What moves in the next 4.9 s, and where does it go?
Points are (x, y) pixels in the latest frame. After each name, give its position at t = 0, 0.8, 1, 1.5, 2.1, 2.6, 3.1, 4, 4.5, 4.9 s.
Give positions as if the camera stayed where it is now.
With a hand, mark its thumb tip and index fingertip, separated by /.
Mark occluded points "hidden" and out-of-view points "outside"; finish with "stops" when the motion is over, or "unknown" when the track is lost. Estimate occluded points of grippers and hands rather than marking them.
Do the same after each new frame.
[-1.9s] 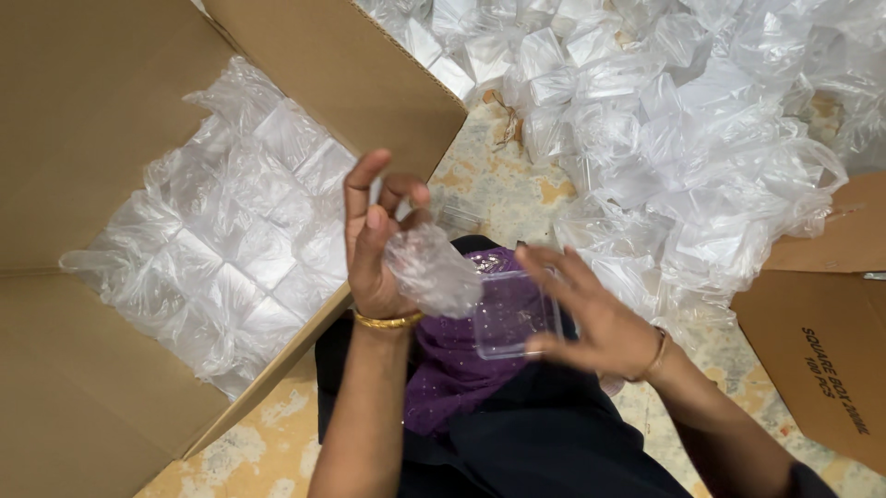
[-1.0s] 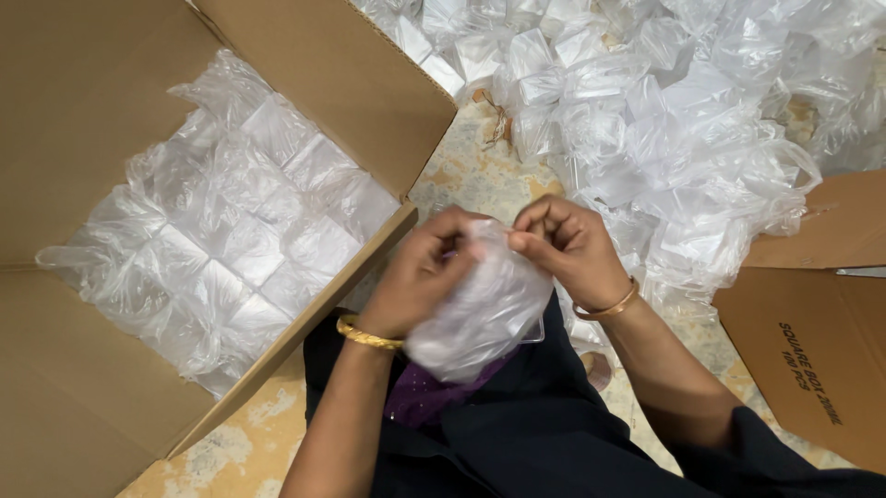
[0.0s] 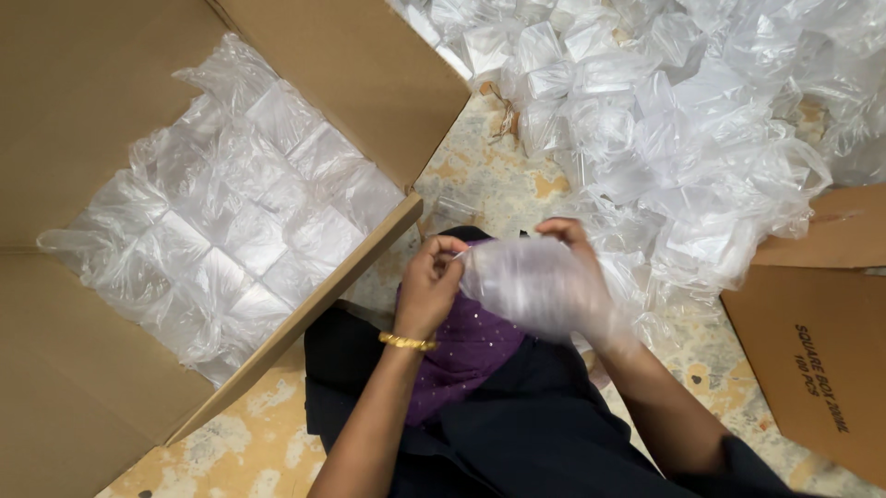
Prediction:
clear square plastic box: (533, 288) (307, 213) (311, 204) (281, 201) stops
thin clear plastic bag: (537, 288) (307, 213) (311, 204) (281, 201) stops
bagged clear plastic box: hidden hidden hidden hidden (529, 208) (103, 162) (224, 152) hidden hidden hidden
bagged clear plastic box: hidden hidden hidden hidden hidden hidden (486, 265) (211, 144) (197, 118) (197, 118)
bagged clear plastic box: hidden hidden hidden hidden hidden hidden hidden hidden (492, 188) (318, 258)
left hand: (460, 260)/(464, 251) (277, 233)/(241, 206) (313, 227)/(270, 192) (290, 242)/(232, 202) (493, 247)/(481, 182) (88, 191)/(95, 225) (258, 165)/(211, 136) (207, 131)/(154, 134) (345, 211)/(344, 188) (314, 268)/(271, 240)
right hand: (538, 252)/(536, 232) (301, 210)/(318, 187) (319, 193)/(317, 176) (623, 77)/(634, 59) (556, 220)/(558, 179) (527, 135)/(543, 100) (539, 270)/(505, 224) (463, 213)/(472, 184) (469, 193)/(508, 141) (490, 225)/(513, 170)

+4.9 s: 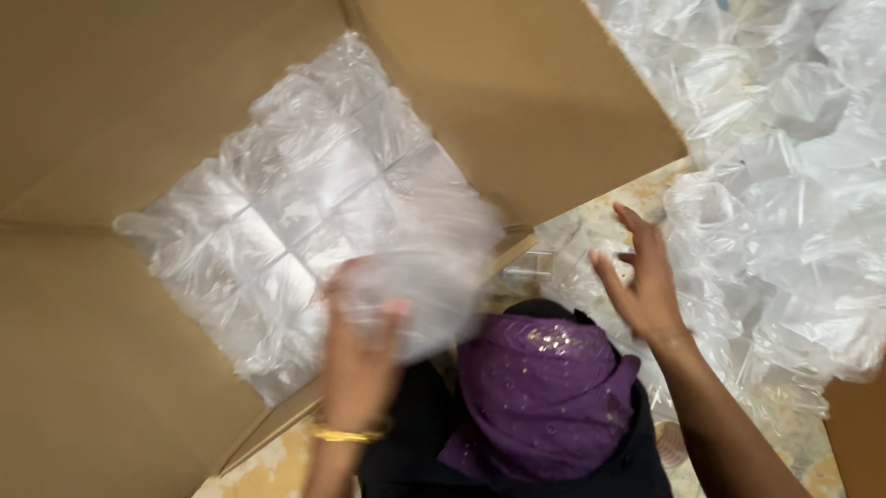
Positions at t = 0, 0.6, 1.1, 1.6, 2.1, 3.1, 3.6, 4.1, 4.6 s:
bagged clear plastic box: (415, 293) (361, 297) (362, 301) (362, 305) (362, 305) (362, 305) (362, 305) hidden hidden
bagged clear plastic box: hidden (600, 257) (340, 279) (304, 251) (293, 257) hidden hidden hidden hidden
bagged clear plastic box: hidden hidden hidden (679, 309) (622, 264) (256, 235) (274, 213) (276, 205) hidden
bagged clear plastic box: hidden hidden hidden hidden hidden hidden (698, 280) (200, 168) (251, 157)
left hand: (403, 299)/(355, 258) (373, 291)/(343, 273) (330, 287)/(290, 253) (332, 246)/(290, 234) (394, 308)/(389, 259) (248, 253)/(192, 237) (281, 206)/(195, 185) (189, 170)/(143, 165) (307, 161)/(258, 134)
right hand: (581, 268)/(615, 212) (594, 258)/(637, 231) (420, 291)/(408, 232) (641, 356)/(680, 305) (575, 308)/(616, 260) (599, 266)/(623, 228) (686, 299)/(708, 252) (380, 299)/(387, 244) (479, 302)/(483, 268)

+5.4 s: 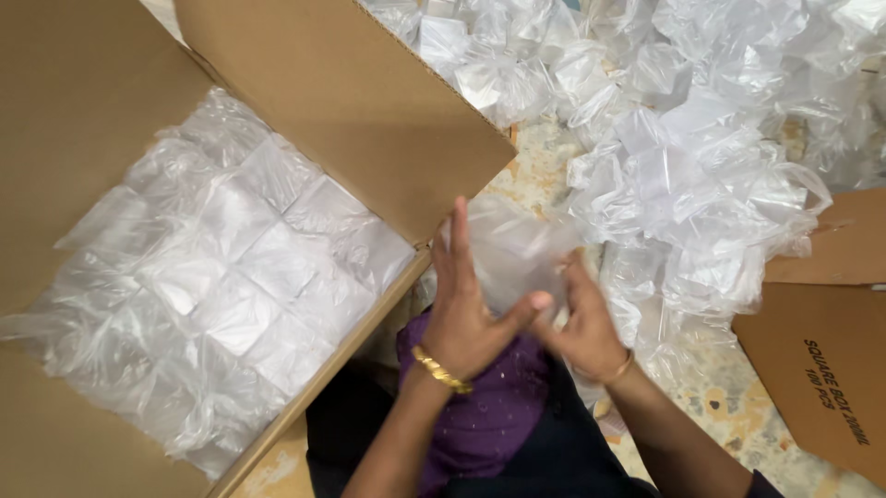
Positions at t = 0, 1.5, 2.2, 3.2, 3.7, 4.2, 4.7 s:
clear square plastic box: (515, 256) (440, 332) (421, 347) (439, 340) (486, 334) (484, 320) (475, 313)
thin clear plastic bag: (515, 252) (440, 327) (424, 341) (435, 325) (460, 318) (375, 387) (440, 402)
left hand: (541, 300)/(450, 206) (425, 353)/(410, 279) (405, 375)/(386, 285) (416, 331)/(415, 299) (375, 301)/(403, 261) (421, 408)/(366, 299) (496, 365)/(448, 259)
right hand: (521, 308)/(541, 250) (472, 385)/(463, 268) (461, 397)/(440, 281) (483, 335)/(439, 261) (539, 315)/(458, 278) (524, 293)/(478, 274) (488, 313)/(479, 251)

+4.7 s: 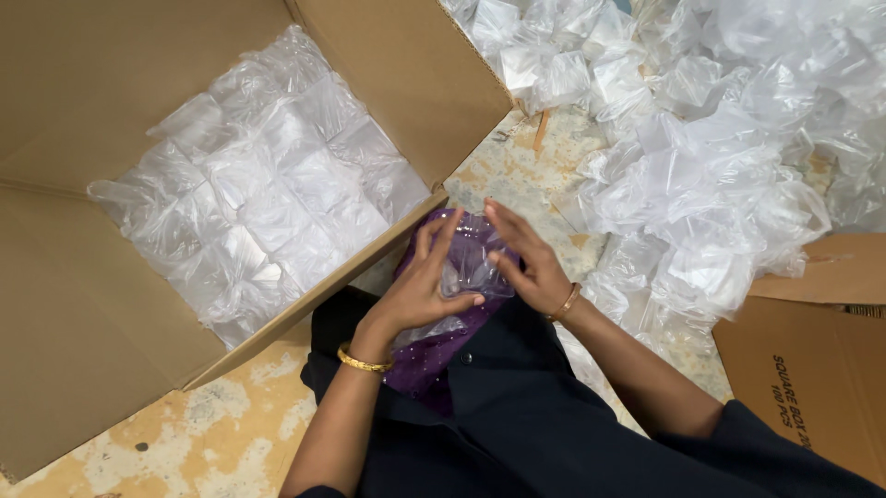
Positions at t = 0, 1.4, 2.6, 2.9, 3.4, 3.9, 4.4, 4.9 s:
clear square plastic box: (473, 259) (477, 261) (500, 275) (510, 270) (492, 307) (509, 285) (504, 290) (477, 324)
thin clear plastic bag: (429, 325) (429, 325) (396, 287) (429, 301) (489, 304) (505, 291) (501, 296) (476, 329)
left hand: (483, 306)/(459, 208) (484, 315)/(469, 213) (400, 238)/(401, 203) (354, 259)/(381, 216) (458, 263)/(477, 254) (469, 247)/(450, 257) (460, 238)/(462, 232) (460, 294)/(456, 279)
right hand: (485, 264)/(487, 206) (499, 307)/(487, 214) (493, 319)/(486, 227) (486, 264)/(463, 245) (509, 245)/(510, 235) (567, 239)/(562, 236) (542, 235)/(544, 219) (504, 256)/(477, 251)

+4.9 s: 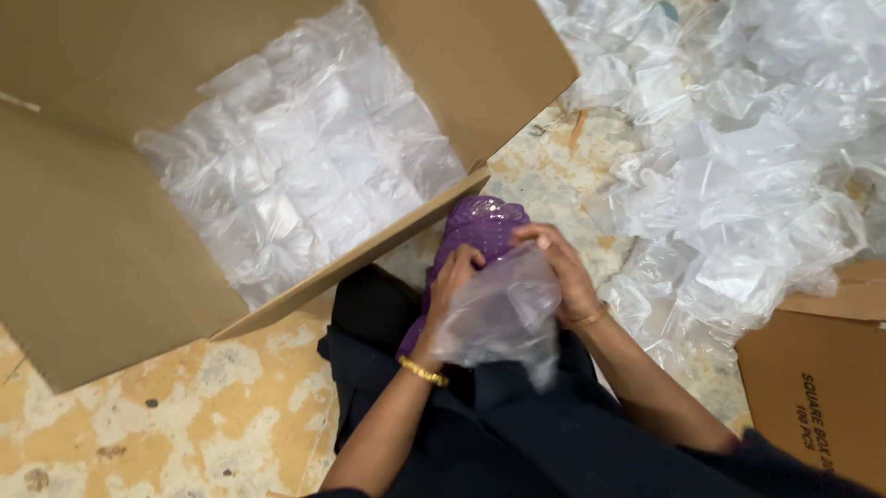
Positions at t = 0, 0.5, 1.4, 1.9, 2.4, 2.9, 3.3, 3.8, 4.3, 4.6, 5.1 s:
clear square plastic box: (501, 311) (293, 218) hidden hidden hidden hidden hidden hidden hidden hidden hidden
thin clear plastic bag: (501, 315) (295, 218) hidden hidden hidden hidden hidden hidden hidden hidden hidden
bunch of bagged plastic boxes: (741, 214) (741, 214) (741, 214) (731, 233) (613, 225) (529, 192) (522, 203) hidden hidden hidden hidden
bagged clear plastic box: hidden hidden hidden hidden hidden hidden hidden (514, 181) (266, 201) (274, 208) (274, 202)
bagged clear plastic box: hidden hidden hidden hidden hidden hidden hidden hidden (512, 198) (512, 190) (214, 144)
left hand: (485, 281)/(483, 265) (304, 273)/(310, 269) (331, 306)/(322, 254) unknown
right hand: (537, 243)/(508, 238) (299, 258)/(270, 218) (794, 264)/(808, 270) (831, 275)/(820, 297) (673, 212)/(642, 220) (542, 181)/(584, 141) (505, 186)/(525, 131) (511, 229)/(536, 163) (497, 221)/(520, 172) (491, 213)/(517, 159) (442, 165)/(474, 87)

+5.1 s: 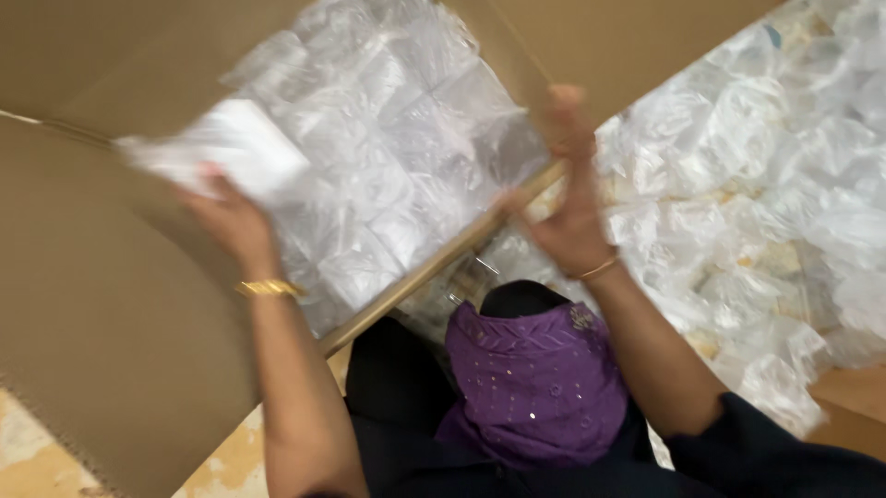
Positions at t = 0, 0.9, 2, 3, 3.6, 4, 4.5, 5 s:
bagged clear plastic box: (235, 152) (267, 164) stops
bagged clear plastic box: hidden (558, 241) (216, 110) stops
clear square plastic box: hidden hidden (565, 232) (434, 277) (470, 214) (471, 263) (482, 274) (487, 282)
thin clear plastic bag: hidden hidden (565, 231) (506, 302) (355, 387) (322, 317) stops
left hand: (228, 166)/(183, 175) (525, 280)/(489, 189) (459, 223)/(443, 180) (446, 211)/(461, 176) (410, 357)/(432, 309) (477, 310)/(417, 194) (488, 332)/(458, 221) (493, 341)/(471, 226)
right hand: (509, 209)/(568, 125) (566, 272)/(579, 212) (548, 258)/(580, 201) (547, 277)/(442, 209) (525, 221)/(444, 165) (518, 251)/(487, 213) (523, 330)/(510, 215) (520, 342)/(497, 215)

